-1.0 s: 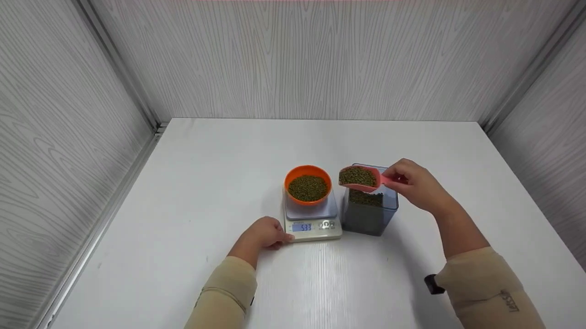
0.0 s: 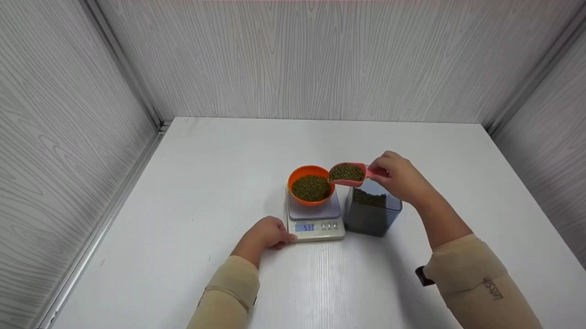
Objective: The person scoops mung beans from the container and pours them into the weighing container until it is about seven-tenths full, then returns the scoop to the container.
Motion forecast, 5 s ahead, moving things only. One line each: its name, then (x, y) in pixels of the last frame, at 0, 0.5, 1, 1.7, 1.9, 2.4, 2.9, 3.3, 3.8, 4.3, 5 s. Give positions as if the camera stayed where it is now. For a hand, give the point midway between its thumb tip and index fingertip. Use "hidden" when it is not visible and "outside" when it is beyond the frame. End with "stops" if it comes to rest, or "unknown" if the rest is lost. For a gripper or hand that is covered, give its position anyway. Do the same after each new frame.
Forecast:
red plastic scoop: (350, 175) (348, 174) (346, 175) (340, 177) (337, 177) (333, 177) (328, 178) (325, 176) stops
right hand: (365, 171) (365, 170) (361, 170) (354, 172) (352, 171) (347, 170) (342, 171) (339, 170) stops

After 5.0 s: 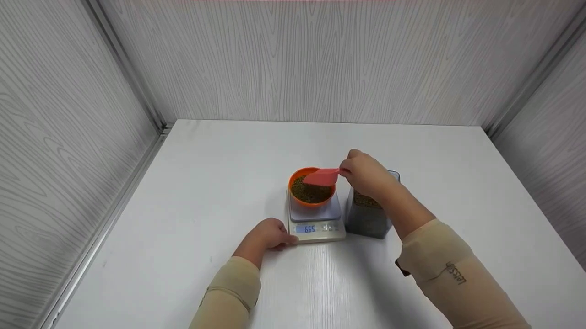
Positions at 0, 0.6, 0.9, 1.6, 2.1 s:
red plastic scoop: (323, 177) (325, 176) (329, 176) (337, 167) (381, 161)
right hand: (337, 170) (340, 166) (343, 166) (348, 160) (396, 151)

